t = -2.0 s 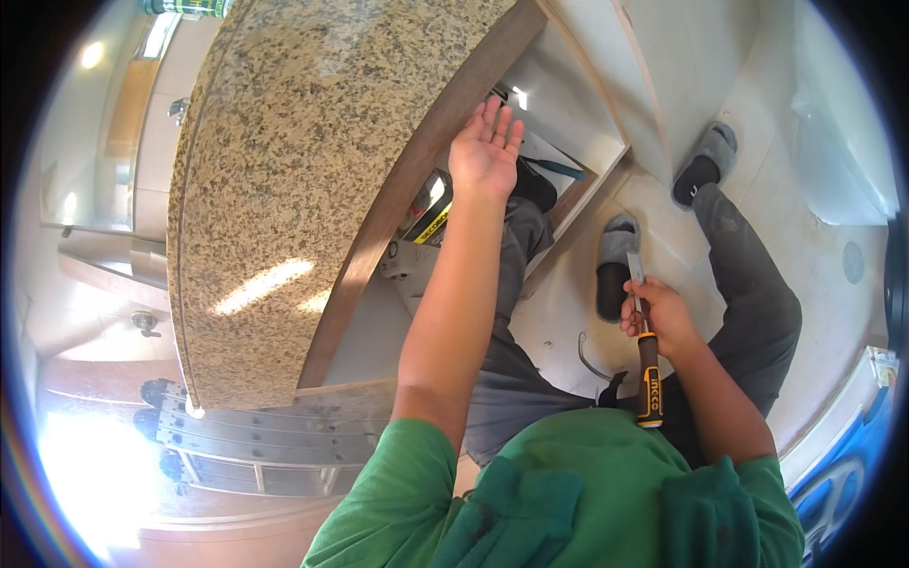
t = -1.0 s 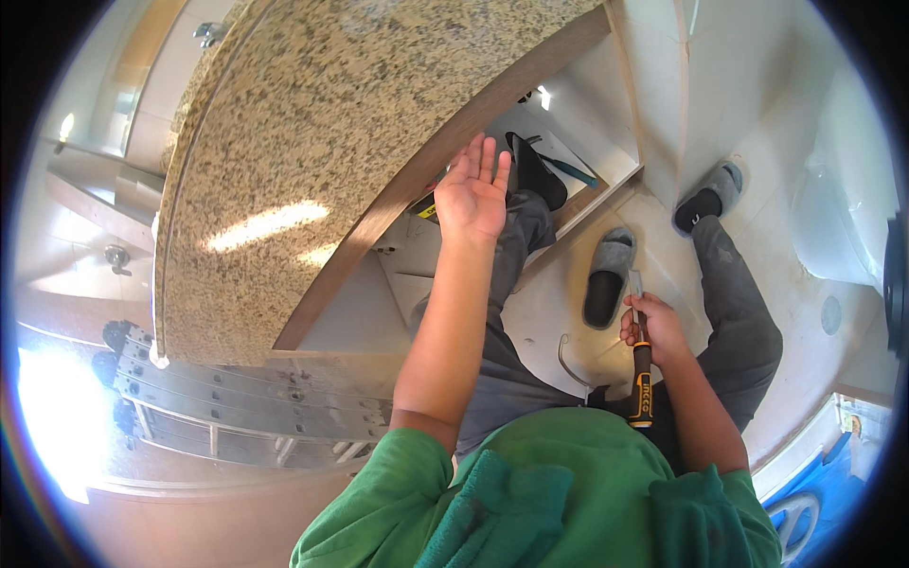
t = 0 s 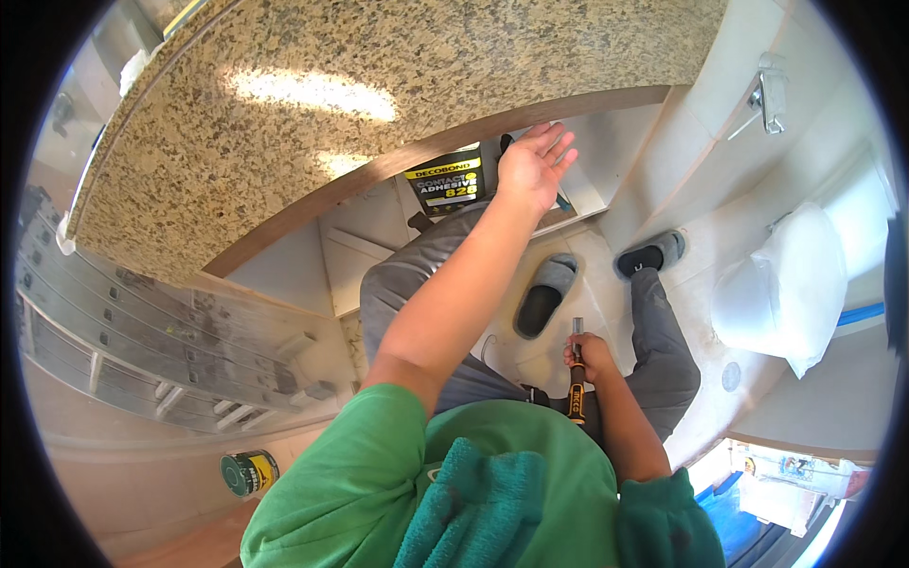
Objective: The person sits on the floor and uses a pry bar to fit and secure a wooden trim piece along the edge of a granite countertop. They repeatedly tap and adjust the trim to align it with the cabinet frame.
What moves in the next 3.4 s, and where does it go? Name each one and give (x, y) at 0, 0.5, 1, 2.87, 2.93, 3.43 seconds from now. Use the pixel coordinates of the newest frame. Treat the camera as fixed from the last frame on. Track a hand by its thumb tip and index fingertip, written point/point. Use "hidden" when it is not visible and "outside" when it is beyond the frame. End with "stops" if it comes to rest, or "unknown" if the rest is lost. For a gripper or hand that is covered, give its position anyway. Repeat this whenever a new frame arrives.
left hand: (547, 135)/(549, 125) (558, 170)/(567, 167) (555, 285)/(569, 299) (512, 337)/(508, 334) stops
right hand: (574, 337)/(570, 338) (575, 335)/(571, 339) (571, 326)/(554, 329) (563, 348)/(562, 350) stops

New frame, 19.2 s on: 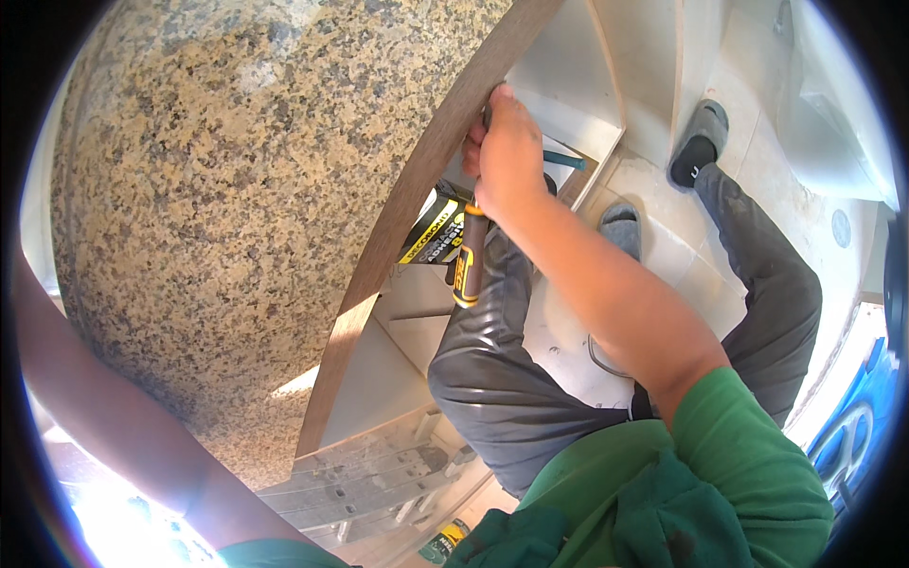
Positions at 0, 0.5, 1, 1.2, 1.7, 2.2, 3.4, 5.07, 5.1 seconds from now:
chisel with black and orange handle: (476, 203) (506, 199) (680, 328) (680, 329) (684, 316) (673, 317) (674, 317) (546, 290) (529, 290)
right hand: (501, 93)/(483, 114) (530, 93)/(504, 103) (688, 240)/(665, 254) (690, 245)/(663, 262) (688, 246)/(667, 264) (674, 254)/(657, 274) (672, 255)/(656, 274) (571, 217)/(535, 230) (544, 213)/(510, 227)

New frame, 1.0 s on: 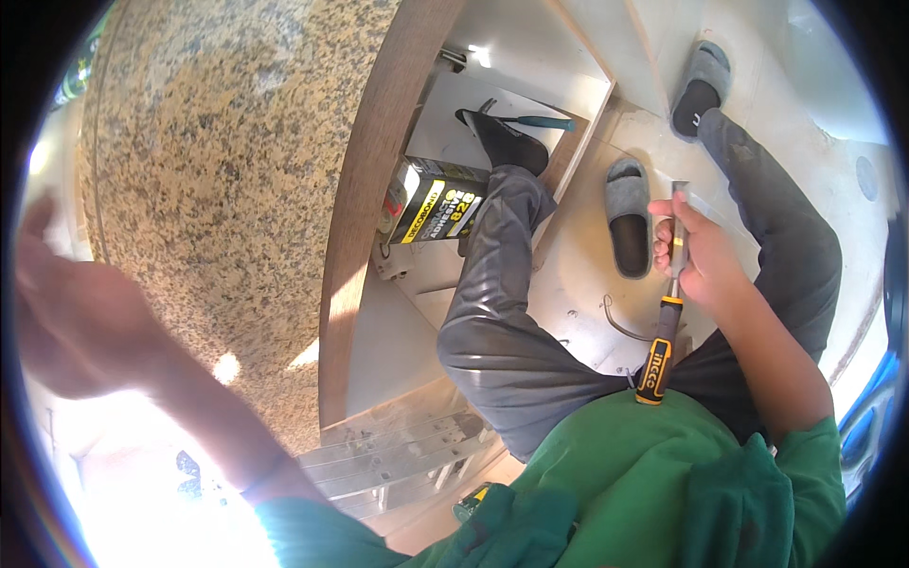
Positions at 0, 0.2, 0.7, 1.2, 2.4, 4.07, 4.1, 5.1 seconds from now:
chisel with black and orange handle: (673, 291) (672, 292) (674, 278) (665, 280) (667, 280) (515, 261) (498, 263) (427, 236)
left hand: (46, 218)/(44, 190) (463, 172)/(480, 147) (418, 93)/(427, 68) (417, 107)/(426, 78) (396, 151)/(407, 124) (543, 277)/(498, 236) (521, 269)/(478, 234) (445, 227)/(438, 220)
right hand: (674, 195)/(651, 212) (676, 200)/(650, 220) (673, 201)/(655, 222) (662, 211)/(647, 233) (660, 213)/(646, 233) (525, 188)/(499, 204) (496, 188)/(474, 204) (413, 173)/(417, 190)

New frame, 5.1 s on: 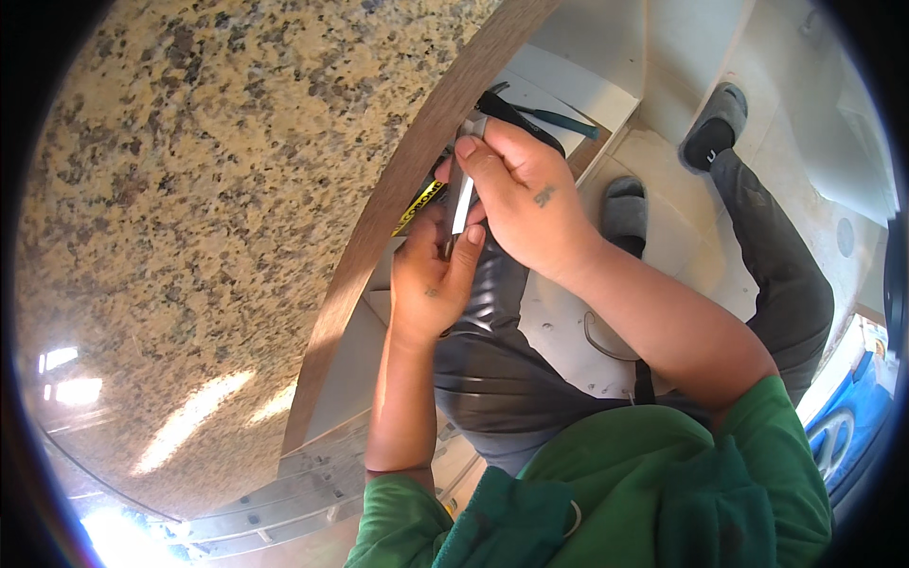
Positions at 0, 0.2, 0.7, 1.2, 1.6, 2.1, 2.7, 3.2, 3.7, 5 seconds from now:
chisel with black and orange handle: (454, 237) (450, 241) (448, 228) (453, 223) (458, 224) (455, 219) (465, 208) (465, 200) stops
left hand: (473, 228)/(459, 216) (473, 228)/(437, 178) (460, 216)/(436, 173) (468, 207)/(441, 161) (477, 208)/(446, 160) (474, 204)/(445, 163) (486, 193)/(453, 145) (483, 187)/(451, 138) stops
right hand: (464, 148)/(457, 172) (464, 151)/(455, 171) (460, 135)/(452, 162) (466, 128)/(459, 155) (468, 132)/(465, 159) (465, 130)/(461, 159) (478, 120)/(471, 146) (480, 112)/(465, 136) (474, 114)/(462, 140) (482, 109)/(465, 136)

